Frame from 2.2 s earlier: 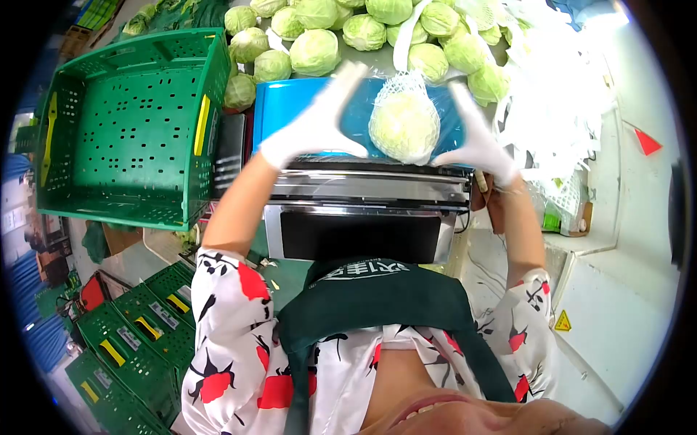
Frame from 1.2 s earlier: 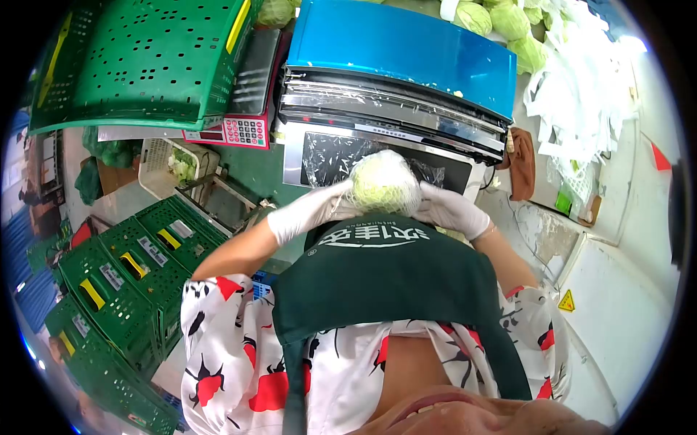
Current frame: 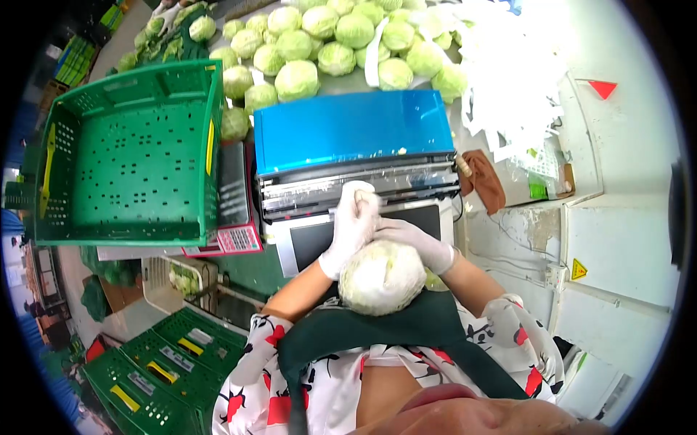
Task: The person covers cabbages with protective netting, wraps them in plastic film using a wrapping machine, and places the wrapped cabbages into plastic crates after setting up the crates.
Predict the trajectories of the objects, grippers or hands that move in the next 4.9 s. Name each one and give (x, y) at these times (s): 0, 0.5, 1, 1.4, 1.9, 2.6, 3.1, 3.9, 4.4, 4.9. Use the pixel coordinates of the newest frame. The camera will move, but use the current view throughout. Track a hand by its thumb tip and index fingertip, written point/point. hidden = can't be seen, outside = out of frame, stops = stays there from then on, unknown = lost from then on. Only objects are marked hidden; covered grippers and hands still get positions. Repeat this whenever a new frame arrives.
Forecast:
cabbage in white foam net: (382, 277) (211, 203) (199, 105) stops
cabbage in white foam net: (436, 22) (436, 22) (428, 21) (442, 19) (366, 124) (362, 132) (360, 129) (372, 250) (374, 255) (381, 273)
clear plastic film sheet: (382, 277) (210, 209) (178, 134) hidden hidden hidden hidden hidden hidden hidden
clear plastic film sheet: hidden hidden hidden hidden hidden (371, 192) (360, 131) (370, 241) (374, 254) (381, 272)
left hand: (373, 201)/(375, 192) (176, 186)/(200, 163) (122, 174)/(140, 169) (148, 126)/(153, 119) (359, 142)/(336, 110) (318, 213)/(322, 198) (349, 164)/(331, 96) (356, 243)/(364, 257) (320, 254)/(320, 235) (359, 273)/(359, 268)
right hand: (382, 233)/(373, 228) (461, 61)/(461, 61) (417, 10)/(433, 19) (439, 26)/(446, 18) (364, 142)/(386, 108) (423, 189)/(418, 185) (384, 156)/(374, 94) (386, 234)/(378, 246) (425, 242)/(421, 251) (363, 274)/(352, 264)

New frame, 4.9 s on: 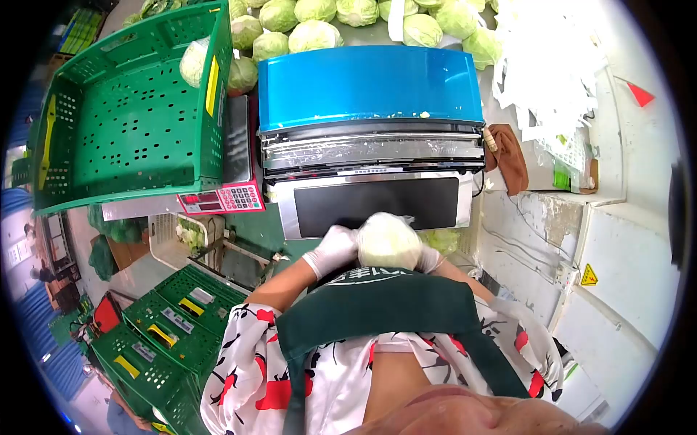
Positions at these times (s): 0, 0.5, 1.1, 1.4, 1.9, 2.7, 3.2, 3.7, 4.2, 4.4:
cabbage in white foam net: (389, 244) (363, 233) (193, 106) stops
large green cabbage: (316, 38) (316, 38) (312, 44) (313, 47) (339, 62) (349, 82) (369, 85) stops
white foam net sleeve: hidden hidden hidden hidden hidden (375, 46) (365, 186) (412, 152) (401, 171) (386, 142)
clear plastic film sheet: (389, 244) (362, 235) (160, 101) hidden hidden hidden hidden hidden hidden hidden
left hand: (365, 244)/(365, 238) (359, 217)/(389, 195) (115, 117)/(117, 117) (209, 73)/(192, 51) (356, 78)/(289, 38) (349, 83)/(323, 52) (338, 128)/(357, 112) (358, 171)/(372, 154) (340, 174)/(367, 166) (331, 148)/(339, 142)
right hand: (370, 245)/(358, 232) (410, 165)/(407, 157) (300, 26)/(314, 28) (308, 23)/(306, 36) (342, 29)/(338, 26) (387, 91)/(386, 85) (387, 99)/(379, 84) (430, 141)/(414, 119) (467, 146)/(453, 155) (433, 112)/(440, 116)

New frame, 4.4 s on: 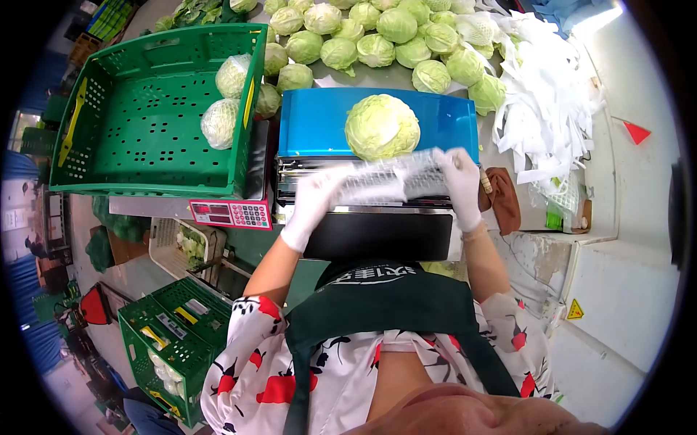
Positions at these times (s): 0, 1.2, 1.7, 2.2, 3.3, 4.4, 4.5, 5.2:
large green cabbage: (382, 128) (340, 102) (392, 132) (393, 130) (388, 119) (374, 257) (373, 263) (381, 265)
white foam net sleeve: (390, 179) (341, 114) (391, 126) (393, 124) (388, 119) (374, 257) (373, 263) (381, 265)
clear plastic film sheet: hidden hidden hidden (381, 185) (386, 133) (374, 255) (373, 263) (381, 265)
left hand: (342, 180)/(349, 175) (315, 99)/(335, 88) (345, 98)/(337, 79) (317, 173)/(291, 147) (375, 122)/(367, 98) (309, 251)/(315, 240) (322, 264)/(329, 261) (373, 210)/(393, 219)
right hand: (432, 156)/(439, 159) (422, 84)/(400, 90) (418, 123)/(423, 104) (450, 172)/(474, 162) (402, 139)/(404, 100) (439, 251)/(436, 262) (426, 266)/(426, 267) (416, 199)/(421, 188)

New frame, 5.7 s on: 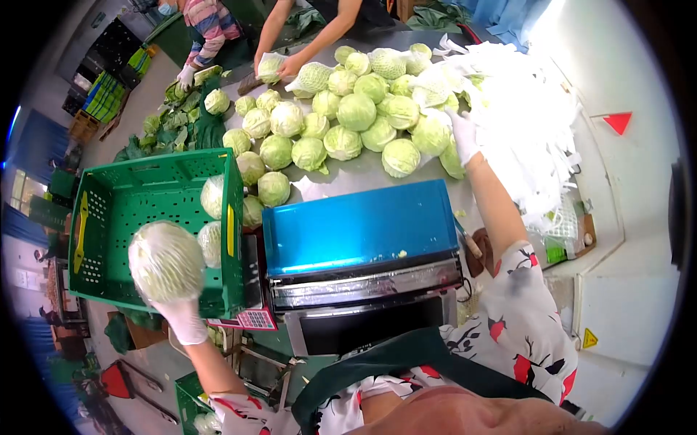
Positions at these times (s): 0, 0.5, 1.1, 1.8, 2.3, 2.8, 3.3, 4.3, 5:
large green cabbage: (167, 262) (187, 217) stops
white foam net sleeve: (167, 262) (186, 216) stops
cabbage in white foam net: (436, 85) (435, 82) (369, 210) (373, 240) (373, 240) (373, 240) (366, 233) (365, 343) (379, 368)
clear plastic film sheet: (167, 262) (183, 203) hidden hidden hidden hidden hidden hidden hidden
clear plastic film sheet: hidden hidden hidden (355, 290) (353, 279) (372, 308) (366, 242) (359, 341) (376, 371)
left hand: (185, 280)/(167, 263) (141, 264)/(153, 251) (342, 248)/(315, 207) (309, 292)/(289, 274) (325, 290)/(312, 248) (328, 317)/(328, 319) (357, 265)/(334, 198) (341, 366)/(340, 352) (355, 357)/(352, 360)
right hand: (445, 110)/(456, 109) (422, 75)/(444, 81) (387, 199)/(379, 193) (413, 276)/(418, 264) (467, 274)/(467, 246) (421, 313)/(424, 313) (386, 262)/(377, 198) (403, 351)/(401, 349) (368, 363)/(363, 369)

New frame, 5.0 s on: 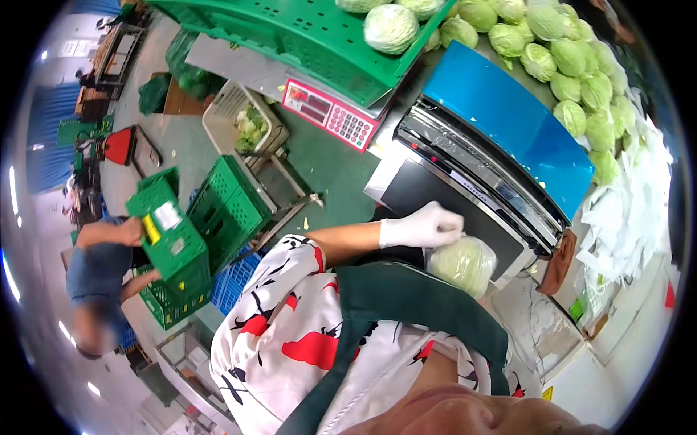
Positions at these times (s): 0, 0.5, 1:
cabbage in white foam net: (462, 265) (476, 231) outside
clear plastic film sheet: (462, 265) (478, 232) outside
left hand: (456, 236)/(449, 236) (487, 193)/(502, 206) (378, 20)/outside
right hand: (458, 252)/(449, 254) (560, 170)/(581, 159) (541, 26)/(567, 12)

